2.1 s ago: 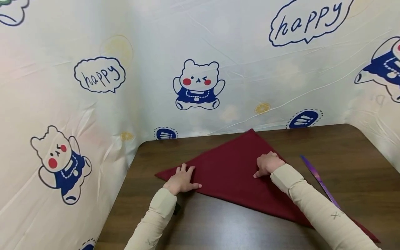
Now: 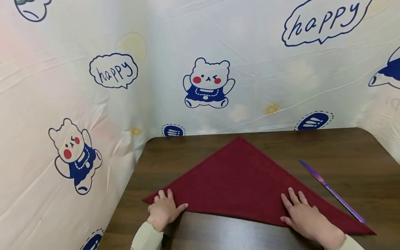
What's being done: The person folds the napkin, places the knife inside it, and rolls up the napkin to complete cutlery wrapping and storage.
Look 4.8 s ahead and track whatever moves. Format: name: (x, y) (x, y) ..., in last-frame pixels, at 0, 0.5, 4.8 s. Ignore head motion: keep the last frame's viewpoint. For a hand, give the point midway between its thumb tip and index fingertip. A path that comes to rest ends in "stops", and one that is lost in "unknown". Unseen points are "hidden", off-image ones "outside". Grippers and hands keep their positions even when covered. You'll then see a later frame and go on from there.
left hand: (172, 200) (181, 204) (149, 204)
right hand: (276, 208) (268, 214) unknown

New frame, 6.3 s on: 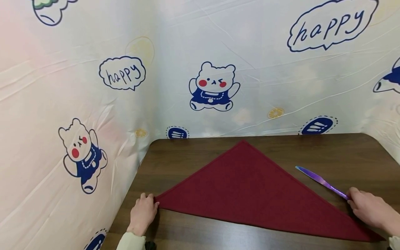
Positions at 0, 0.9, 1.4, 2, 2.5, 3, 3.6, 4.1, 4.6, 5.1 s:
iridescent purple table knife: (334, 190) (312, 187) (290, 193) (272, 202) (259, 211) (254, 215) (249, 217) (246, 218) stops
right hand: (344, 201) (317, 196) (296, 202) (278, 209) (266, 217) (261, 220) (256, 222) (252, 222) stops

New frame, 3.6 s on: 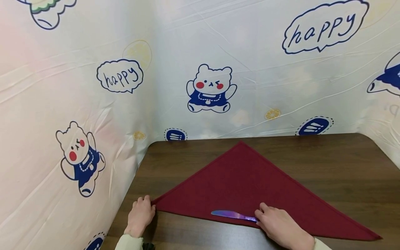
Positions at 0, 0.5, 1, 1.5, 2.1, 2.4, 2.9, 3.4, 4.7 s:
iridescent purple table knife: (248, 218) (244, 219) (242, 218) (242, 219) (242, 221) (243, 221) (247, 222) (248, 221) (262, 223)
left hand: (146, 206) (146, 206) (145, 206) (145, 206) (145, 207) (145, 207) (145, 207) (145, 208) (166, 197)
right hand: (254, 223) (250, 222) (248, 222) (250, 222) (248, 222) (250, 222) (254, 222) (254, 223) (269, 215)

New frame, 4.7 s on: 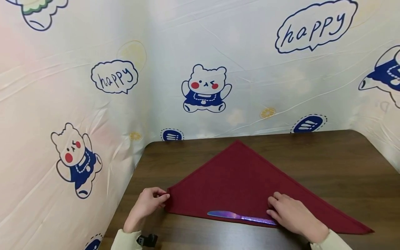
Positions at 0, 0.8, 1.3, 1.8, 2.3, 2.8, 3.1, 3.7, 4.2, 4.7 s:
left hand: (162, 197) (182, 204) (197, 206) (214, 211) (232, 214) (246, 214) (252, 215) (261, 217) (269, 219) (271, 226)

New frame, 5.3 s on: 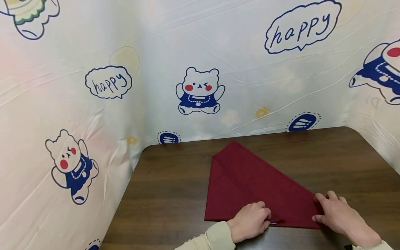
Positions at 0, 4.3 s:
left hand: (263, 223) (197, 221)

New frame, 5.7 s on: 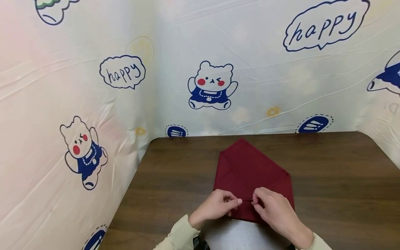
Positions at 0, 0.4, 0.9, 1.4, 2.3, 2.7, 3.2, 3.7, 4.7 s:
left hand: (234, 206) (233, 205) (224, 203) (210, 201) (205, 207) (204, 213) stops
right hand: (251, 206) (246, 207) (244, 209) (257, 204) (260, 209) (258, 209) (255, 207) (257, 207) (260, 183)

